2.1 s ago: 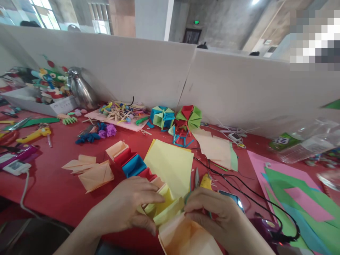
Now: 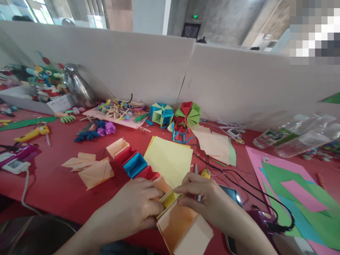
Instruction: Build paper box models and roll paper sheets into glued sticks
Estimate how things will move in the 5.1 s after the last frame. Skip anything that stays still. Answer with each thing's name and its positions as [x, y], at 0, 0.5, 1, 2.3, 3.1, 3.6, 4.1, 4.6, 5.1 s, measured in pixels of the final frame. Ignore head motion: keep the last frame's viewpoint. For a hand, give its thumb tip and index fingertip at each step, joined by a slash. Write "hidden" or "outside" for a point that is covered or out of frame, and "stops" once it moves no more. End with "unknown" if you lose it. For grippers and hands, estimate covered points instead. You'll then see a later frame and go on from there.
multicolored chain of paper boxes (wheel): [152, 176] [153, 176] [150, 174] [152, 179] [150, 174] [171, 156] [167, 178] [167, 176] [168, 175]
left hand: [165, 220]/[158, 217] [165, 221]/[166, 212] [166, 201]/[166, 207] unknown
right hand: [179, 197]/[171, 195] [180, 194]/[179, 200] [170, 200]/[172, 204] [205, 218]/[198, 214] [203, 211]/[197, 211] [225, 186]/[222, 180] [183, 208]/[182, 208] [172, 206]/[171, 208] [173, 205]/[170, 208]

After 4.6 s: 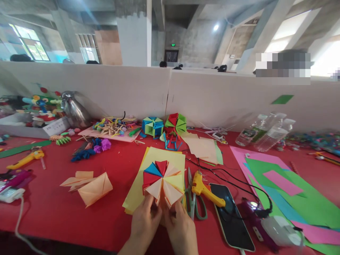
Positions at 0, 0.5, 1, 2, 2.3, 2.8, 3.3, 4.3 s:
multicolored chain of paper boxes (wheel): [163, 180] [163, 179] [163, 178] [156, 183] [158, 187] [174, 190] [173, 195] [176, 198]
left hand: [159, 205]/[160, 200] [162, 205]/[165, 204] [163, 204]/[165, 202] [139, 173]/[140, 166] [145, 181]/[142, 167] [167, 180]/[169, 182] [166, 182]/[164, 185] [162, 188]/[163, 192]
right hand: [169, 207]/[169, 210] [170, 207]/[168, 210] [170, 208]/[164, 202] [179, 187]/[175, 189] [181, 187]/[176, 185] [178, 180]/[172, 182] [174, 185]/[171, 187] [214, 197]/[206, 185]

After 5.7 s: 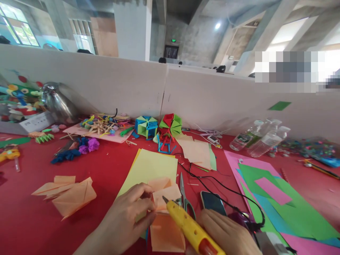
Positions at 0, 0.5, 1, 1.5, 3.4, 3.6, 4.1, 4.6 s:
multicolored chain of paper boxes (wheel): [165, 216] [163, 216] [163, 216] [163, 216] [150, 204] [150, 203] [147, 204] [150, 211]
yellow hot glue gun: [190, 227] [185, 228] [194, 227] [202, 218] [196, 185] stops
left hand: [153, 210]/[156, 216] [153, 211]/[156, 216] [152, 211]/[155, 216] [151, 211]/[153, 216] [139, 196]/[138, 199] [139, 195]/[139, 198] [134, 197]/[131, 197] [133, 188]/[133, 182]
right hand: [191, 235]/[201, 238] [190, 227]/[199, 237] [194, 225]/[205, 233] [198, 220]/[211, 227] [200, 212]/[207, 203] [190, 231]/[192, 222] [161, 203]/[156, 204] [162, 204]/[158, 201]

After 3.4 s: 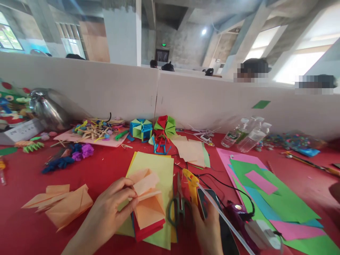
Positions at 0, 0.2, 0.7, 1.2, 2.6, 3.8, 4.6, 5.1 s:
multicolored chain of paper boxes (wheel): [148, 204] [148, 203] [145, 204] [149, 210] [149, 210] [152, 215] [150, 229] [145, 195]
left hand: [136, 197]/[136, 201] [137, 196]/[137, 200] [132, 199]/[129, 199] [131, 191]/[131, 184] [130, 205]/[141, 202] [141, 207]/[145, 202] [144, 215]/[136, 227] [131, 184]/[131, 184]
right hand: [196, 208]/[202, 199] [188, 227]/[189, 217] [158, 203]/[154, 204] [160, 203]/[155, 201] [156, 193]/[153, 183] [154, 196]/[154, 198] [152, 214]/[151, 218] [159, 182]/[155, 179]

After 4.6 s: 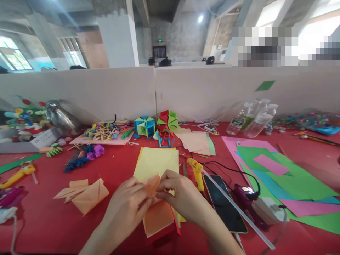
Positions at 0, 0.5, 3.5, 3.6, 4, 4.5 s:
multicolored chain of paper boxes (wheel): [158, 207] [151, 178] hidden [157, 166] stops
left hand: [153, 196]/[147, 206] [138, 171]/[139, 172] unknown
right hand: [160, 194]/[158, 197] [162, 166]/[159, 164] [151, 116]/[151, 112] [151, 120]/[148, 118] [147, 127]/[148, 127] [147, 122]/[146, 119]

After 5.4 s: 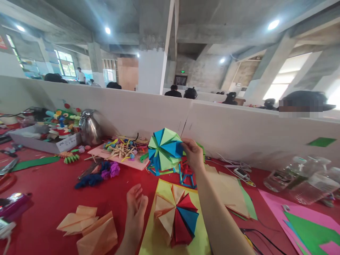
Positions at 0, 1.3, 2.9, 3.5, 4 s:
blue and green paper wheel: [165, 149] [171, 183] [167, 148] stops
left hand: [145, 194]/[140, 187] [148, 192]/[142, 173] [159, 147]/[159, 146] [154, 147]/[154, 146] [147, 161]/[151, 159]
right hand: [182, 143]/[179, 142] [208, 189]/[203, 172] [172, 151]/[173, 149] [180, 152]/[181, 150] [197, 155]/[199, 154]

